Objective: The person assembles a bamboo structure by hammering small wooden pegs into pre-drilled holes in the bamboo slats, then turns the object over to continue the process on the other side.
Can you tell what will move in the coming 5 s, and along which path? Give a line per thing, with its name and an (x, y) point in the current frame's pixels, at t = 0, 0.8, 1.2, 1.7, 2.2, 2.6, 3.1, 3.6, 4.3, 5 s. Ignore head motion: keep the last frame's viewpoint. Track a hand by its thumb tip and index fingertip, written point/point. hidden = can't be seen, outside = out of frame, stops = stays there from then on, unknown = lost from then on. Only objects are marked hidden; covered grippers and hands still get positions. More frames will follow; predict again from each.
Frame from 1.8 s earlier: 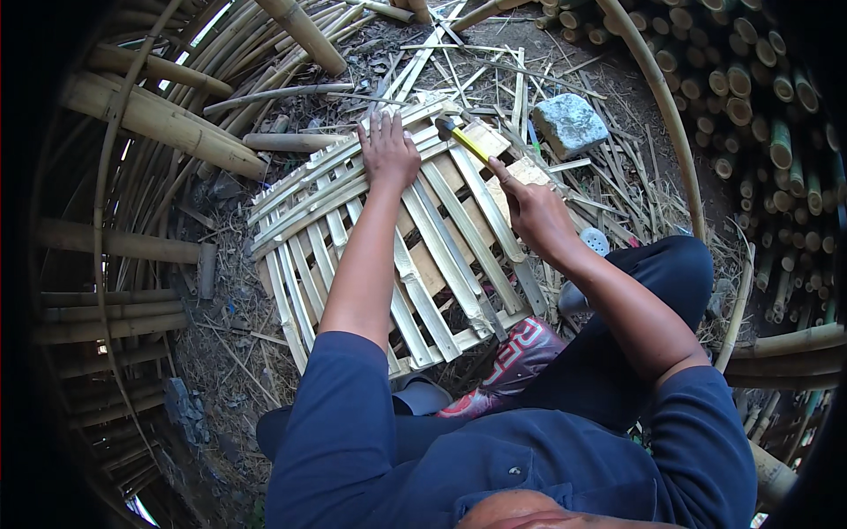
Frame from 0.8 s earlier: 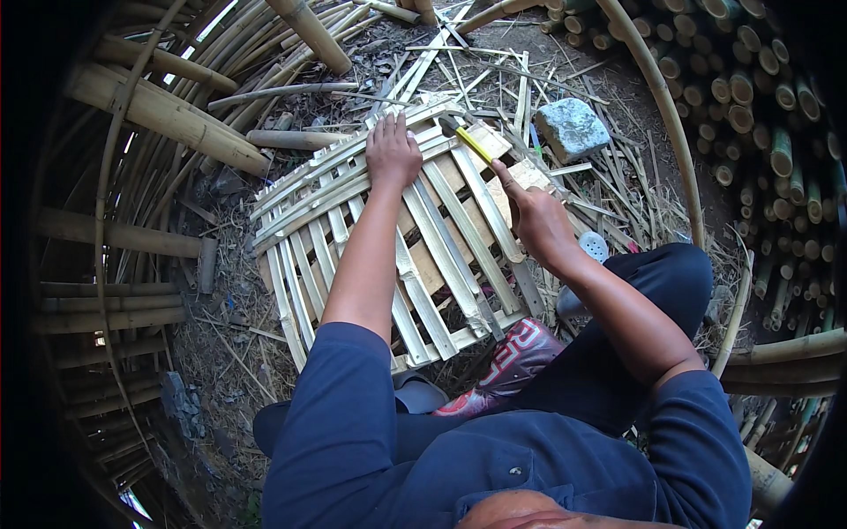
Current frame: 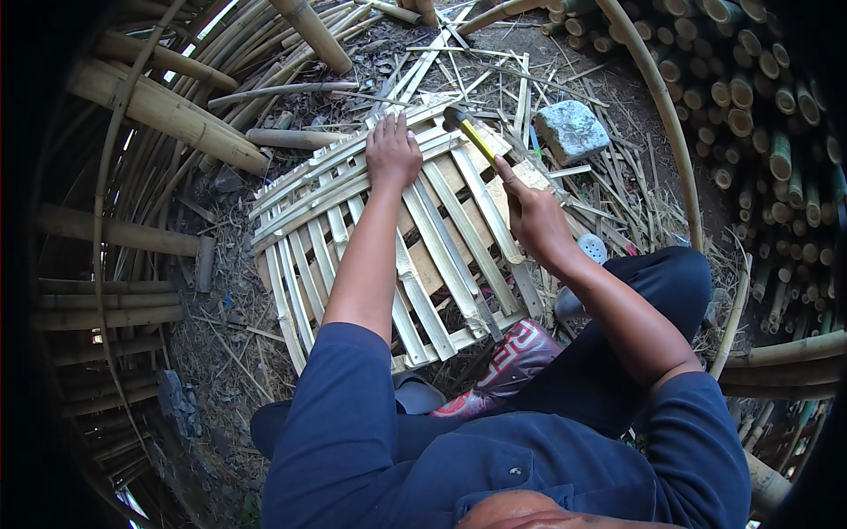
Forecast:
claw hammer with yellow and black handle: (482, 144) (490, 124) (513, 116) (485, 140) (486, 146) (483, 135) (480, 132) (476, 148) (473, 151) (469, 147)
left hand: (409, 133)/(399, 111) (429, 151)/(430, 127) (448, 148)/(437, 140) (436, 159)/(439, 152) (442, 179)/(426, 150) stops
right hand: (514, 197)/(498, 156) (510, 169)/(505, 141) (522, 151)/(527, 128) (506, 174)/(514, 183) (508, 174)/(502, 160) (510, 177)/(498, 145) (510, 181)/(494, 147) (518, 194)/(490, 157) (515, 196)/(485, 156) (507, 190)/(481, 152)

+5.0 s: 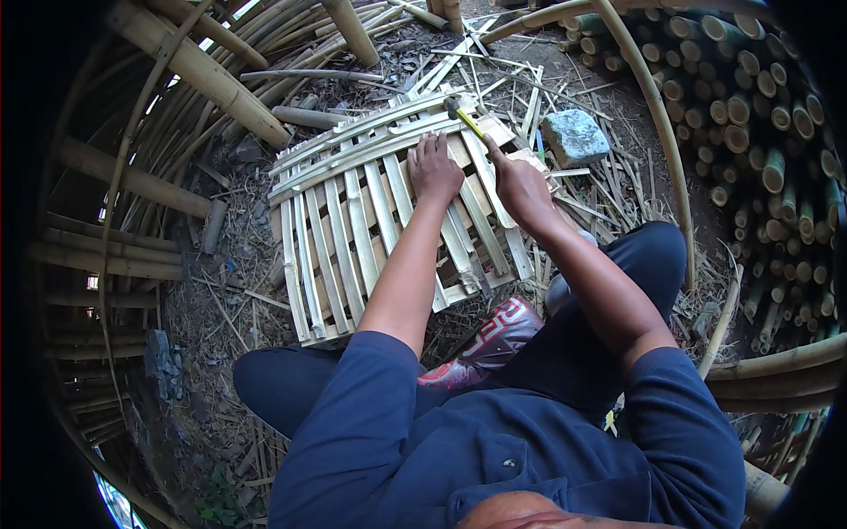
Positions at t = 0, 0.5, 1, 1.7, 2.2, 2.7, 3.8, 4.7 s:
claw hammer with yellow and black handle: (474, 127) (474, 103) (481, 132) (492, 110) (490, 116) (480, 119) (476, 126) (471, 124)
left hand: (447, 159)/(440, 132) (445, 157)/(438, 131) (448, 158)/(441, 130) (457, 135)/(452, 124) (461, 128)/(455, 124) (459, 129)/(448, 132) stops
right hand: (504, 168)/(483, 132) (503, 156)/(488, 117) (503, 168)/(493, 143) (509, 141)/(503, 120) (508, 143)/(501, 132) (505, 154)/(491, 132) (506, 170)/(483, 133) (501, 168)/(482, 135)

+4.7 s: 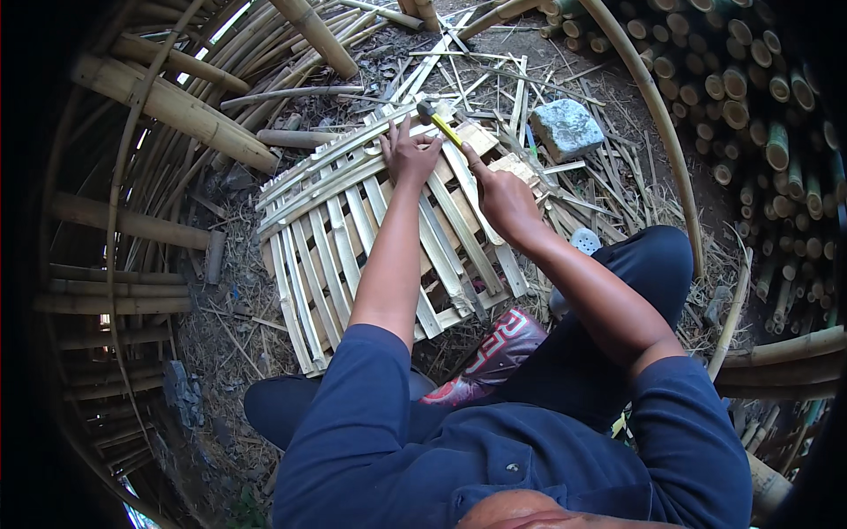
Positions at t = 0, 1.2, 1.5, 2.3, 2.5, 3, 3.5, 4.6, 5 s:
claw hammer with yellow and black handle: (451, 135) (469, 128) (462, 136) (459, 127) (455, 120) (458, 139) (457, 138) (460, 138) (461, 145)
left hand: (443, 141)/(433, 143) (424, 161)/(417, 145) (428, 176)/(416, 150) stops
right hand: (488, 179)/(465, 146) (502, 168)/(481, 138) (494, 171)/(478, 146) (492, 171)/(471, 139) (490, 165)/(469, 132) (494, 174)/(472, 145) (493, 175)/(469, 146) (492, 176)/(474, 147) (496, 184)/(474, 154)

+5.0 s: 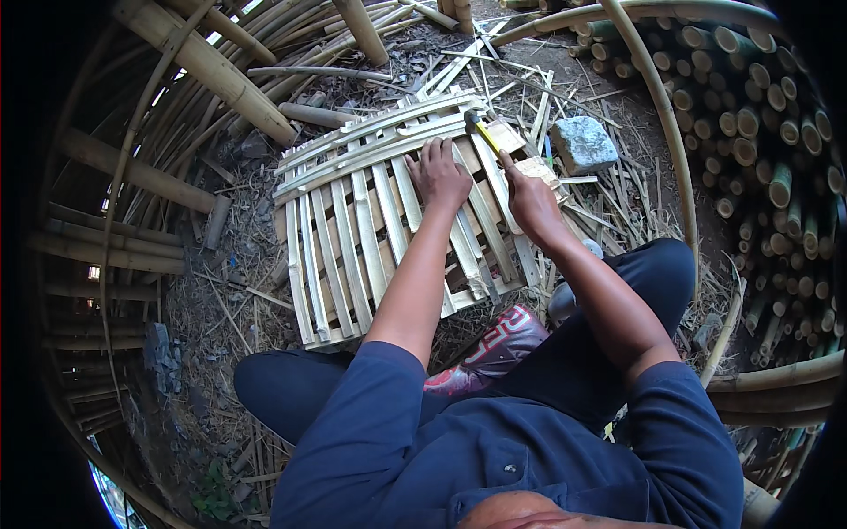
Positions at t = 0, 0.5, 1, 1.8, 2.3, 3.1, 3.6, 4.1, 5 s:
claw hammer with yellow and black handle: (490, 140) (507, 130) (509, 132) (498, 122) (495, 130) (501, 118) (497, 122) (498, 130) (492, 137)
left hand: (455, 165)/(446, 139) (453, 161)/(447, 138) (470, 131)/(471, 123) (465, 132)/(462, 127) (468, 133)/(462, 130) (460, 135)/(458, 124) (449, 157)/(437, 141) (447, 166)/(430, 140) unknown
right hand: (517, 181)/(501, 150) (513, 158)/(516, 145) (514, 160)/(516, 147) (516, 164)/(510, 139) (521, 172)/(504, 135) (517, 156)/(511, 135) (516, 161)/(506, 139) (522, 168)/(510, 140) (516, 176)/(505, 144)

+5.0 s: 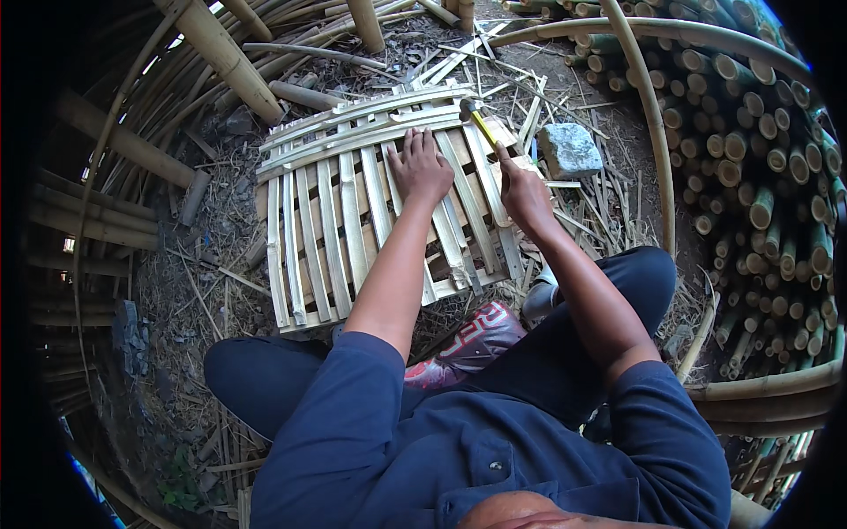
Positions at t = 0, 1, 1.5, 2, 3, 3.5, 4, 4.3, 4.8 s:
claw hammer with yellow and black handle: (487, 132) (494, 104) (488, 102) (479, 128) (507, 117) (509, 121) (497, 119) (492, 121) (484, 120)
right hand: (507, 174)/(499, 141) (509, 157)/(505, 122) (511, 159)/(498, 123) (506, 164)/(493, 131) (512, 145)/(511, 131) (515, 146)/(515, 132) (510, 150)/(507, 135) (505, 157)/(499, 134) (506, 167)/(496, 134)

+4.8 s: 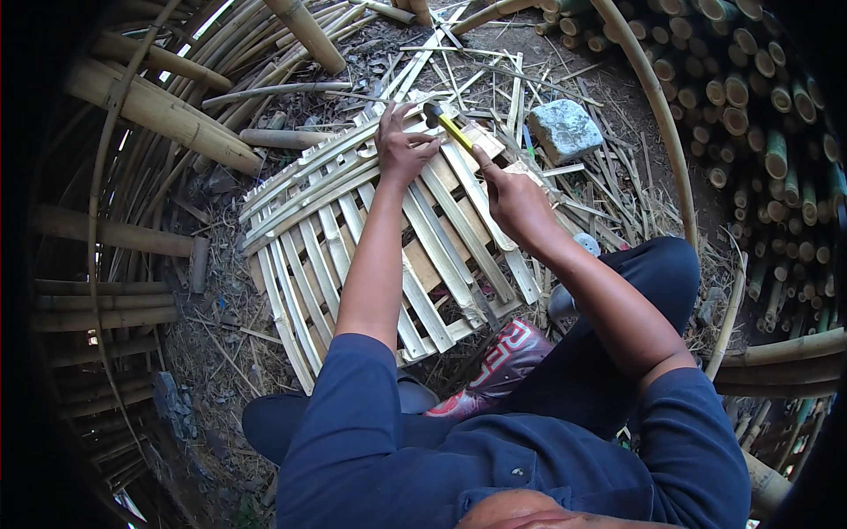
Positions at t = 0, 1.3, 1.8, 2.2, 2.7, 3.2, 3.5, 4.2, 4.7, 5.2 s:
claw hammer with yellow and black handle: (459, 136) (489, 120) (484, 145) (474, 157) (481, 144) (478, 127) (483, 115) (492, 86) (461, 114) (456, 111)
bamboo slat lattice panel: (384, 241) (384, 241) (379, 229) (371, 241) (376, 239) (375, 238) (381, 242) (398, 230) stops
left hand: (436, 142)/(433, 138) (432, 141)/(425, 135) (307, 265)/(265, 269) (300, 304)/(268, 302) (306, 311)/(266, 301) (314, 316)/(262, 310) (350, 319)/(320, 323) (396, 117)/(385, 93) (406, 118)/(391, 97) (402, 116)/(393, 97)
right hand: (497, 183)/(477, 148) (502, 159)/(505, 171) (478, 197)/(505, 200) (481, 219)/(499, 211) (486, 213)/(497, 198) (485, 190)/(498, 174) (497, 162)/(506, 153) (507, 118)/(527, 135) (497, 148)/(479, 119) (498, 150)/(471, 114)

